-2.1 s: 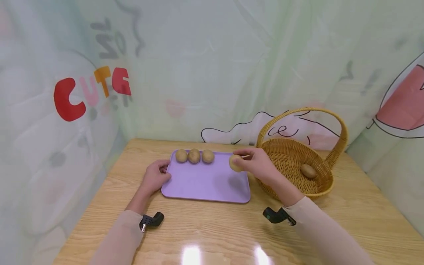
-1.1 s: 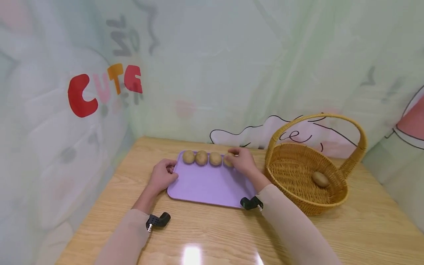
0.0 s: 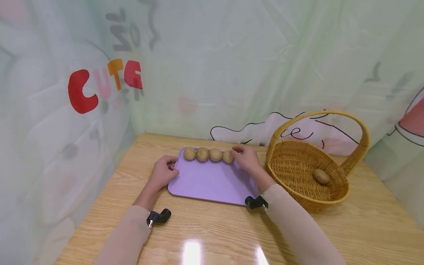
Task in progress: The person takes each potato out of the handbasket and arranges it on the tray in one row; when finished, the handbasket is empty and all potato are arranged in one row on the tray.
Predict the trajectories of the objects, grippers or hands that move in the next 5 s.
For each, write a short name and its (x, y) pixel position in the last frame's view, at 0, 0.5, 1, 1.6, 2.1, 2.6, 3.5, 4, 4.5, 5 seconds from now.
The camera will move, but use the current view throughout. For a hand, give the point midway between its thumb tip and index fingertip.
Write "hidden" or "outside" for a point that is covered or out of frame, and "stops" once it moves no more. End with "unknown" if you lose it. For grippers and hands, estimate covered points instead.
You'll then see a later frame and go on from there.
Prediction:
brown potato: (321, 176) (321, 176) (321, 176) (321, 176) (321, 176) (321, 176) (315, 174) (313, 177) (304, 173) (289, 168)
right hand: (241, 149) (248, 152) (269, 158) (297, 156) (315, 153) (324, 158) (321, 172) (317, 175) (308, 171) (293, 167)

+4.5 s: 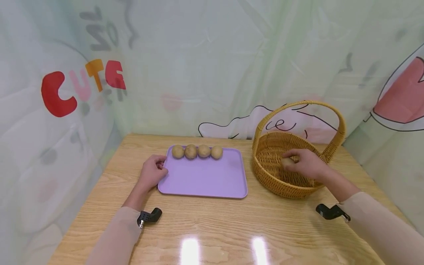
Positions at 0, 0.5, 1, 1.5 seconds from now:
brown potato: (288, 163) (273, 159) (248, 160) (233, 156)
right hand: (292, 161) (278, 158) (255, 159) (241, 154)

